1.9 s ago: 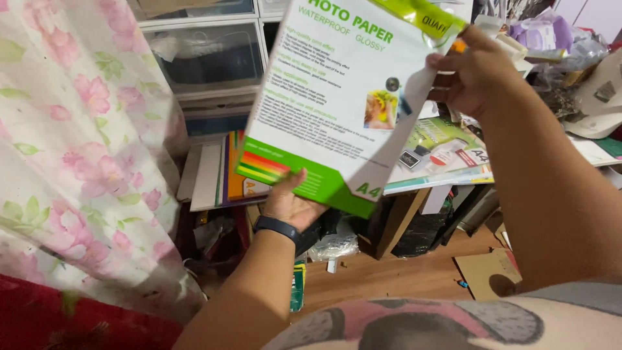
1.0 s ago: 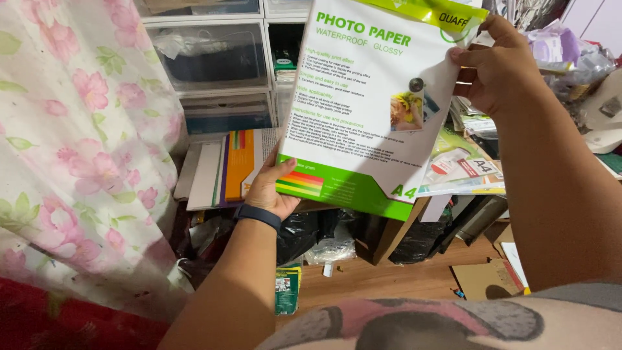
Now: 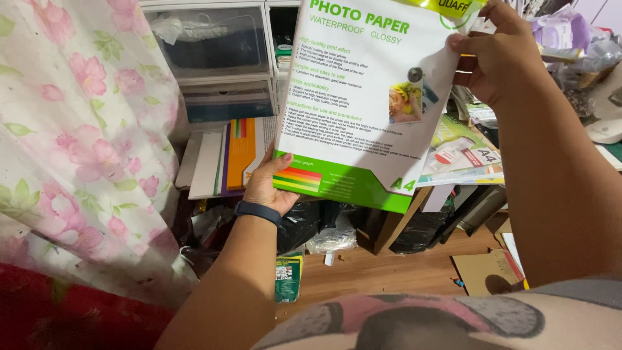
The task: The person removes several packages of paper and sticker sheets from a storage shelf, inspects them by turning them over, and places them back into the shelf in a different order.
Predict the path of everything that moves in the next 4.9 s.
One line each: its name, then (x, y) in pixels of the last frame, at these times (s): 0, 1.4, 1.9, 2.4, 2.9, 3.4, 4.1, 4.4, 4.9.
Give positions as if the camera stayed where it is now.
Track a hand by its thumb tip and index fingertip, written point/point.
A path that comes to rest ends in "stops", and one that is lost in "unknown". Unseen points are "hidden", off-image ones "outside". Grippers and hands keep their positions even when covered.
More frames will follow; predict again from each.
green and white photo paper pack with orange autumn cover: (369, 95) (373, 85) (391, 73) (364, 125) (361, 127) (324, 132) (284, 186) (297, 177) (291, 159)
light green A4 laminating film pack: (455, 151) (455, 151) (455, 151) (455, 151) (455, 151) (455, 151) (426, 154) (433, 151) (424, 115)
left hand: (289, 157)/(288, 131) (270, 132)/(299, 126) (302, 124)/(290, 125) (324, 135)/(329, 114) (298, 135)/(304, 131) (275, 152)/(275, 140) (255, 210)/(260, 203) (292, 189)/(296, 190) (391, 175)/(393, 187)
right hand: (454, 38)/(462, 15) (465, 23)/outside outside (408, 70)/(412, 81) (421, 87)/(410, 74) (402, 106)/(386, 108) (420, 180)/(416, 181) (429, 172)/(426, 175) (454, 109)/(448, 115)

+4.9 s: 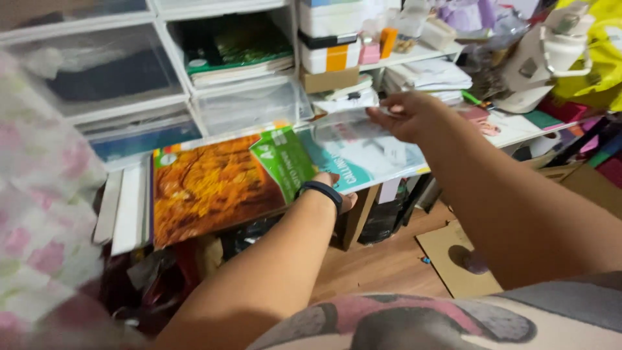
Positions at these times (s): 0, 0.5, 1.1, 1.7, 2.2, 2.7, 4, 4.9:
light green A4 laminating film pack: (355, 113) (354, 120) (346, 106) (341, 92) (329, 92) (372, 138) (274, 89) (274, 89)
teal and white calling card paper pack: (362, 154) (354, 158) (348, 116) (338, 108) (330, 108) hidden hidden hidden
white paper pack with blue brand stripe: hidden hidden (358, 152) (339, 118) (330, 118) hidden hidden hidden
stack of dark green paper packs: (238, 51) (238, 51) (238, 51) (238, 51) (238, 51) (238, 51) (227, 37) (230, 21)
left hand: (341, 175)/(346, 186) (324, 185)/(335, 187) (338, 188)/(343, 190) (321, 175)/(330, 167) (329, 158)/(337, 155) (324, 136)/(339, 138) (194, 29)/(209, 46) (194, 27)/(203, 31)
right hand: (386, 100)/(382, 107) (395, 122)/(388, 124) (385, 98)/(387, 102) (363, 82)/(371, 96) (364, 86)/(365, 98) (373, 160)/(376, 176) (264, 42)/(264, 42) (276, 48)/(274, 33)

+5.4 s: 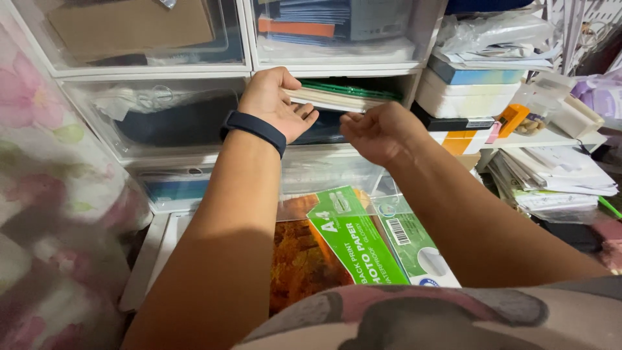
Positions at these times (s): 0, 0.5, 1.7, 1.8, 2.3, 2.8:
stack of dark green paper packs: (338, 95) (333, 104) (344, 94) (346, 95) (333, 117) (371, 126)
brown A4 photo paper pack with forest cover: hidden hidden (337, 122) (346, 126) (344, 180) (398, 234)
left hand: (295, 79)/(298, 92) (293, 73)/(298, 92) (298, 62)/(298, 66) (300, 64)/(300, 66) (285, 131)/(277, 131) (319, 265)/(315, 258)
right hand: (362, 121)/(356, 116) (360, 128)/(358, 123) (353, 126)/(350, 129) (356, 135)/(354, 137) (383, 202)/(374, 196) (472, 283)/(457, 280)

